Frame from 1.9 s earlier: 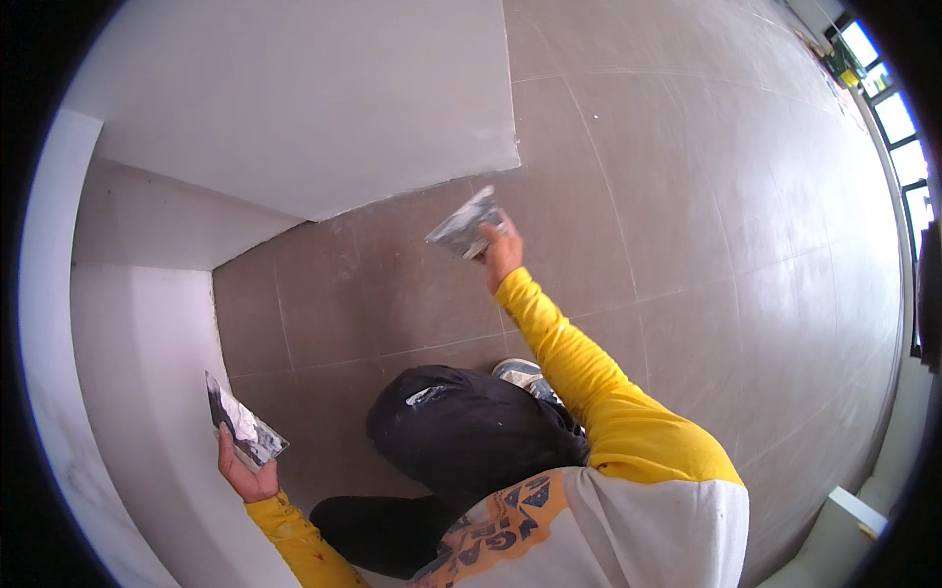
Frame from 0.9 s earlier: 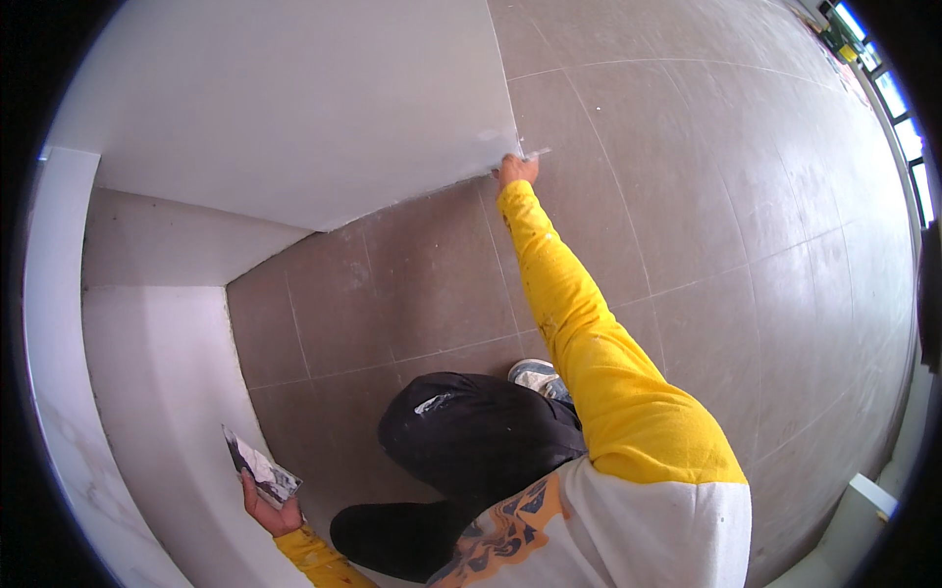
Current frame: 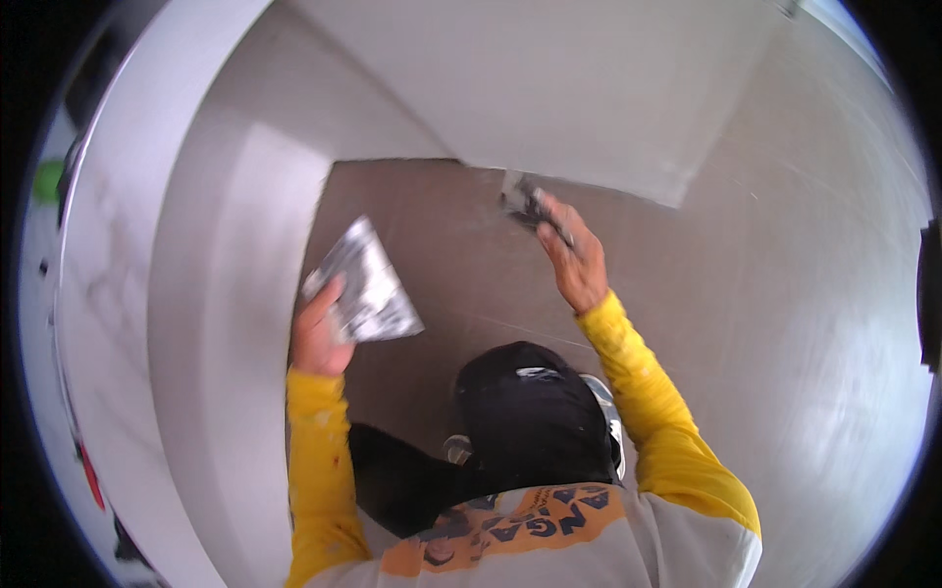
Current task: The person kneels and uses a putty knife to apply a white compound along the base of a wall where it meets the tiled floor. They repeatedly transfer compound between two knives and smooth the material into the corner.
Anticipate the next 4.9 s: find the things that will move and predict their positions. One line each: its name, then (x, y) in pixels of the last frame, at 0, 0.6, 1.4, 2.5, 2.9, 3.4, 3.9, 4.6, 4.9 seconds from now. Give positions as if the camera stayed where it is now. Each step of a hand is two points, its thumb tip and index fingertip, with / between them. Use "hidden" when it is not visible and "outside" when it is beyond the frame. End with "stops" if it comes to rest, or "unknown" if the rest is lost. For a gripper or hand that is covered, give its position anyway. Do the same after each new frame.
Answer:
metal putty knife: (367, 290) (352, 299) (314, 310) (305, 323) (304, 320) (305, 316) (303, 324) (307, 316) (324, 311)
metal putty knife: (530, 204) (462, 282) (658, 197) (651, 174) (644, 192) (635, 183) (641, 181) (653, 177) (621, 180)
left hand: (333, 285)/(344, 261) (323, 286)/(339, 259) (290, 305)/(295, 289) (288, 320)/(285, 305) (282, 318)/(287, 305) (285, 317)/(291, 303) (282, 319)/(288, 306) (290, 317)/(292, 299) (300, 304)/(311, 289)
right hand: (547, 231)/(540, 202) (525, 326)/(459, 330) (661, 193)/(671, 194) (655, 165)/(663, 168) (648, 187)/(653, 188) (636, 184)/(644, 178) (650, 180)/(653, 175) (650, 167)/(658, 164) (615, 195)/(615, 179)

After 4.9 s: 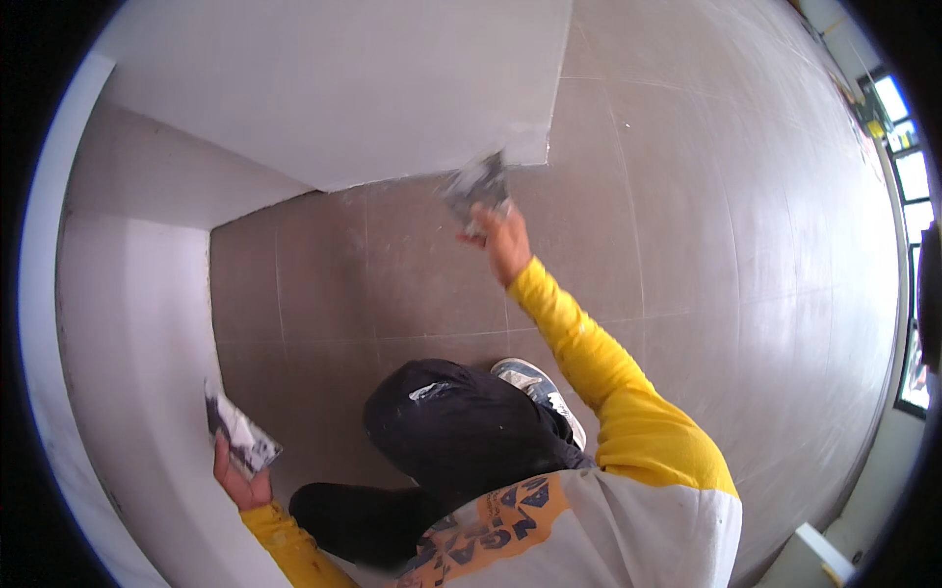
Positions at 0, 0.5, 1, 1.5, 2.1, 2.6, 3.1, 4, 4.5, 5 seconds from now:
metal putty knife: (240, 431) (274, 373) (238, 420) (237, 436) (238, 439) (228, 427) (229, 424) (240, 428) (240, 420) (237, 421)
metal putty knife: (478, 188) (394, 286) (572, 156) (558, 154) (573, 112) (534, 180) (501, 152) (522, 178) (480, 260) (249, 345)
left hand: (218, 435)/(221, 414) (244, 383)/(252, 359) (227, 430)/(227, 408) (228, 444)/(227, 424) (228, 446)/(227, 424) (217, 435)/(216, 411) (217, 431)/(217, 408) (224, 439)/(223, 418) (216, 430)/(215, 406) (215, 423)/(217, 400)
right hand: (475, 209)/(473, 189) (462, 297)/(412, 286) (575, 154)/(575, 152) (558, 157)/(556, 151) (582, 105)/(580, 106) (538, 187)/(542, 182) (496, 169)/(498, 156) (516, 176)/(523, 168) (486, 272)/(485, 256) (288, 328)/(252, 337)

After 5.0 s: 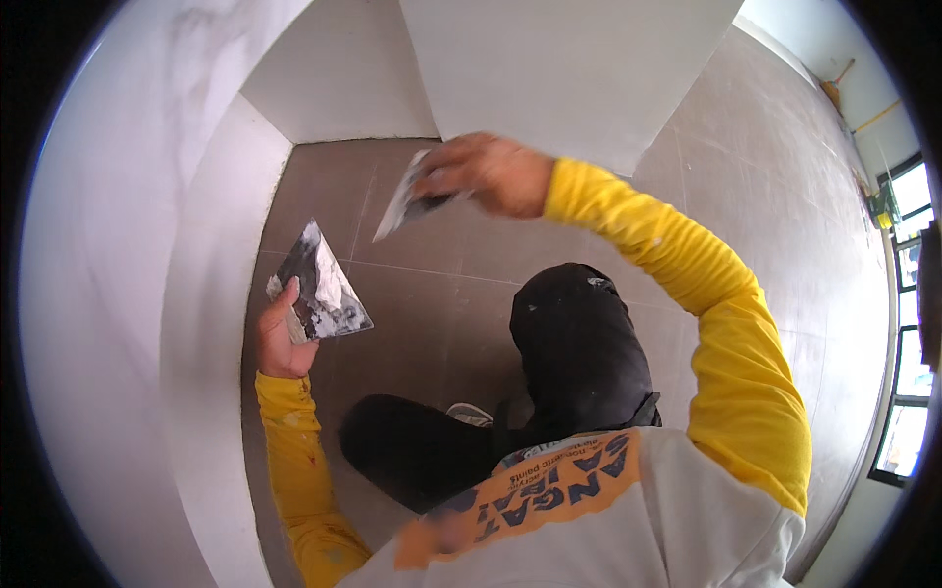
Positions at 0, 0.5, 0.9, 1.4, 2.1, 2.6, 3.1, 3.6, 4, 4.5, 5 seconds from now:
metal putty knife: (318, 291) (299, 310) (300, 309) (330, 287) (286, 266) (293, 282) (332, 210) (267, 252) (238, 338) (235, 350) (232, 359)
metal putty knife: (414, 196) (384, 308) (379, 284) (389, 216) (462, 162) (484, 163) (467, 159) (495, 155) (499, 161) (499, 159) (495, 144)
left hand: (292, 283)/(303, 262) (276, 308)/(285, 288) (286, 309)/(300, 285) (308, 267)/(324, 246) (259, 261)/(271, 243) (266, 282)/(273, 262) (299, 209)/(310, 184) (237, 241)/(249, 221) (219, 340)/(220, 325) (220, 350)/(222, 337) (220, 360)/(220, 345)
right hand: (465, 193)/(426, 187) (431, 312)/(384, 317) (442, 288)/(381, 282) (444, 223)/(388, 228) (480, 174)/(462, 170) (517, 157)/(487, 157) (498, 138)/(439, 133) (505, 162)/(494, 162) (499, 168)/(496, 169) (500, 164)/(498, 166) (503, 133)/(500, 136)

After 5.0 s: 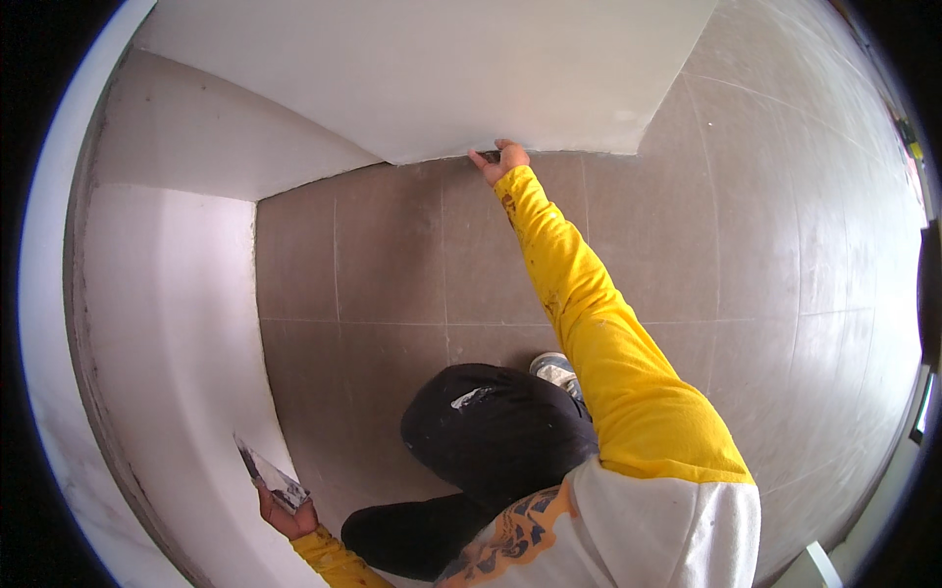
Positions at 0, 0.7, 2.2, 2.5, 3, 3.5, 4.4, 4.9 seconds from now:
metal putty knife: (272, 478) (270, 476) (272, 485) (273, 482) (300, 327) (319, 358) (273, 425) (277, 432)
metal putty knife: (493, 154) (524, 171) (497, 159) (473, 172) (342, 335) (377, 266) (532, 185) (547, 167)
left hand: (262, 485)/(257, 466) (257, 486)/(256, 464) (262, 490)/(258, 475) (262, 488)/(261, 466) (299, 354)/(308, 330) (289, 352)/(298, 322) (261, 431)/(261, 412) (262, 440)/(261, 423)
right hand: (499, 140)/(496, 141) (525, 175)/(523, 172) (494, 154)/(492, 151) (468, 186)/(463, 185) (394, 325)/(339, 323) (447, 253)/(382, 281) (547, 189)/(538, 181) (555, 171)/(551, 166)

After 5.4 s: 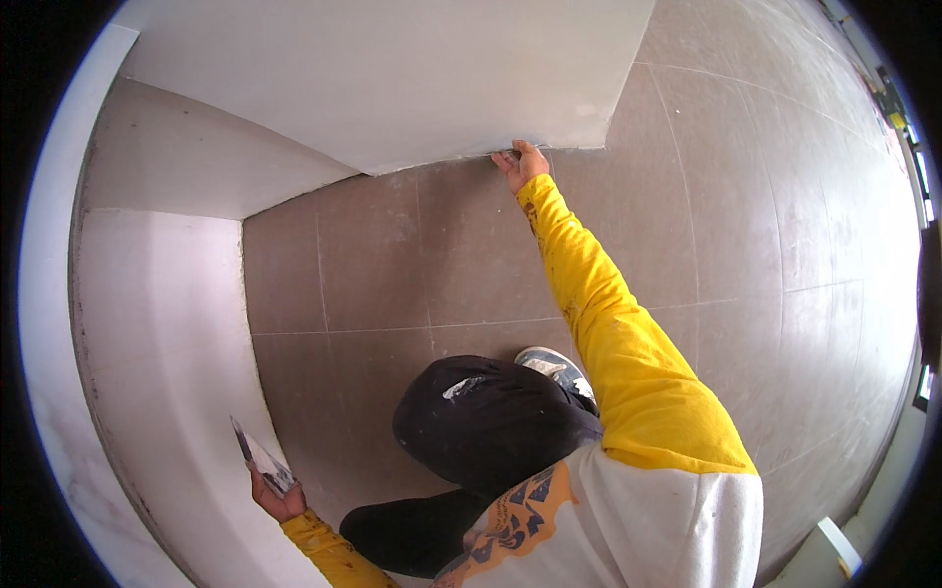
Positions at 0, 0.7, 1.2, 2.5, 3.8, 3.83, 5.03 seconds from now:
metal putty knife: (263, 460) (266, 457) (261, 465) (291, 409) (257, 499) (252, 500) (257, 507)
metal putty knife: (515, 151) (540, 161) (530, 145) (406, 240) (434, 201) (435, 194) (390, 177)
left hand: (253, 468)/(252, 451) (260, 465)/(253, 448) (254, 477)/(250, 458) (268, 418)/(270, 398) (246, 504)/(244, 489) (246, 507)/(243, 493) (246, 516)/(243, 502)
right hand: (519, 142)/(516, 140) (546, 168)/(545, 164) (537, 155)/(534, 146) (436, 256)/(416, 235) (438, 209)/(436, 203) (439, 202)/(437, 197) (392, 191)/(408, 177)

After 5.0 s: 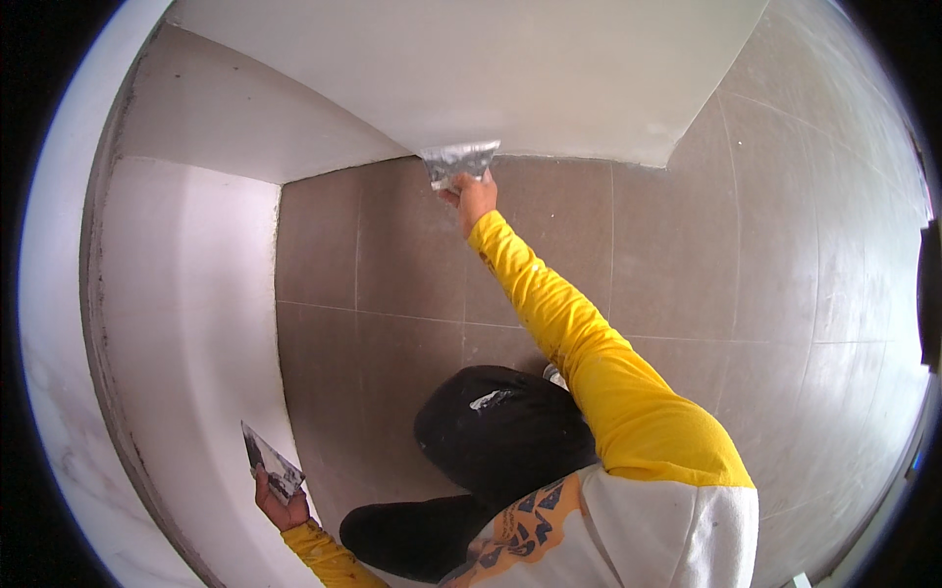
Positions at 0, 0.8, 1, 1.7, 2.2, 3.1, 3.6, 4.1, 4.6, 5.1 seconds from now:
metal putty knife: (271, 463) (272, 464) (276, 441) (299, 404) (280, 417) (283, 474) stops
metal putty knife: (461, 162) (526, 150) (467, 175) (353, 299) (287, 359) (467, 185) (461, 161) (473, 180) (443, 180) (500, 180)
left hand: (259, 471)/(257, 456) (260, 471)/(258, 453) (265, 447)/(263, 428) (271, 403)/(267, 374) (257, 415)/(259, 385) (276, 483)/(275, 474) (275, 481)/(273, 471) stops
right hand: (462, 176)/(478, 164) (522, 149)/(523, 145) (480, 192)/(480, 175) (416, 282)/(347, 311) (336, 355)/(299, 382) (467, 190)/(470, 181) (453, 158)/(458, 156) (468, 187)/(478, 175) (442, 196)/(456, 174) (499, 185)/(505, 176)

